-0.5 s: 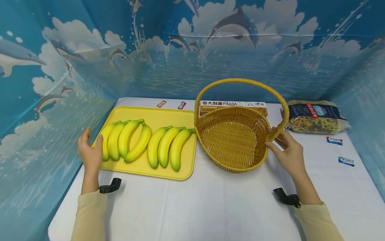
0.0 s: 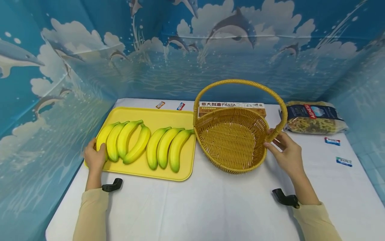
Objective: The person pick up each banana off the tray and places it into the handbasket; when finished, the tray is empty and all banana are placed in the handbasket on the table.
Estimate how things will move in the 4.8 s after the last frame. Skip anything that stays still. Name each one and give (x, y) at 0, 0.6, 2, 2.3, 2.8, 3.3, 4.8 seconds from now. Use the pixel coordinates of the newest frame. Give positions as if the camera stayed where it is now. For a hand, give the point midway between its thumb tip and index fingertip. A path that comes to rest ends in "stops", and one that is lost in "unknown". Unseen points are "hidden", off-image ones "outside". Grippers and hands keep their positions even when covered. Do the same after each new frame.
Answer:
yellow banana: (102, 139) (100, 133) (222, 121) stops
left hand: (103, 141) (101, 140) (225, 122) (225, 121) (225, 120) (208, 125) (112, 137)

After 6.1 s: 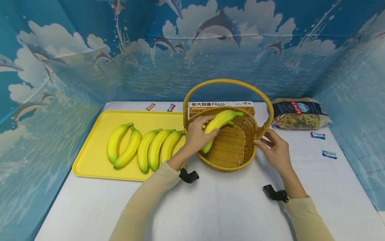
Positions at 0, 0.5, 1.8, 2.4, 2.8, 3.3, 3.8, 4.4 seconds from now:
yellow banana: (216, 123) (216, 128) (216, 132) (212, 131) stops
yellow banana: (114, 140) (114, 140) (114, 140) (114, 140) (114, 140) (113, 139) (109, 130) (164, 124)
left hand: (223, 123) (223, 128) (224, 130) (130, 128) (112, 132) (117, 140) (112, 134) (167, 129)

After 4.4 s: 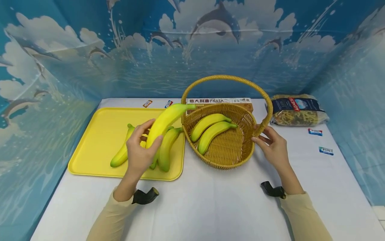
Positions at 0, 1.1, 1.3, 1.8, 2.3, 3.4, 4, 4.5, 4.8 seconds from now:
yellow banana: (162, 123) (224, 133) (224, 135) stops
yellow banana: (123, 151) (123, 151) (123, 151) (123, 151) (123, 151) (123, 151) (128, 145) (135, 132) (179, 134)
left hand: (165, 127) (227, 135) (227, 136) (229, 138) (175, 132) (129, 141) (133, 146) (141, 137) (181, 140)

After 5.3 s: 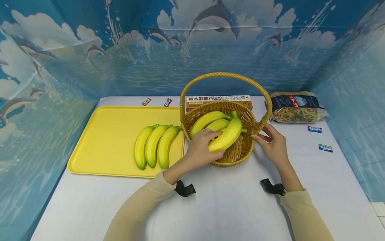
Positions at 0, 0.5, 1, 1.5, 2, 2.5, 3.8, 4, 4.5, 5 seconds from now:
yellow banana: (229, 136) (232, 141) (235, 145) (232, 148) stops
yellow banana: (140, 144) (140, 144) (140, 144) (140, 144) (140, 144) (140, 144) (163, 128) (188, 125) (207, 116) (207, 112)

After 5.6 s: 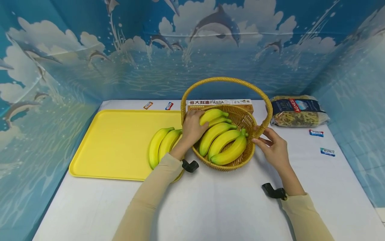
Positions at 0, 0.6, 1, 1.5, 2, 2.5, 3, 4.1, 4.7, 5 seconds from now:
yellow banana: (154, 145) (154, 145) (154, 145) (154, 145) (154, 145) (154, 145) (154, 145) (143, 132) (191, 122) (209, 119)
left hand: (213, 116) (213, 117) (213, 115) (213, 115) (205, 130) (144, 129) (154, 135) (149, 133) (196, 122) (214, 119)

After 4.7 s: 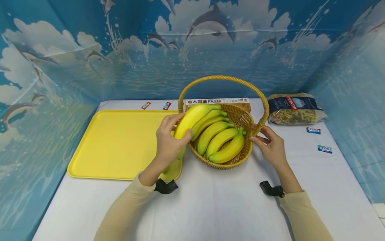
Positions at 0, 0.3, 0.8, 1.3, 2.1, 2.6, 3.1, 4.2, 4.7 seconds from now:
yellow banana: (188, 121) (206, 118) (210, 123) (211, 125) (207, 127) stops
yellow banana: (163, 146) (163, 146) (163, 146) (163, 146) (163, 146) (163, 146) (165, 146) (178, 133) (216, 121)
left hand: (194, 121) (212, 118) (216, 121) (216, 124) (189, 128) (160, 129) (171, 139) (185, 130) (224, 119)

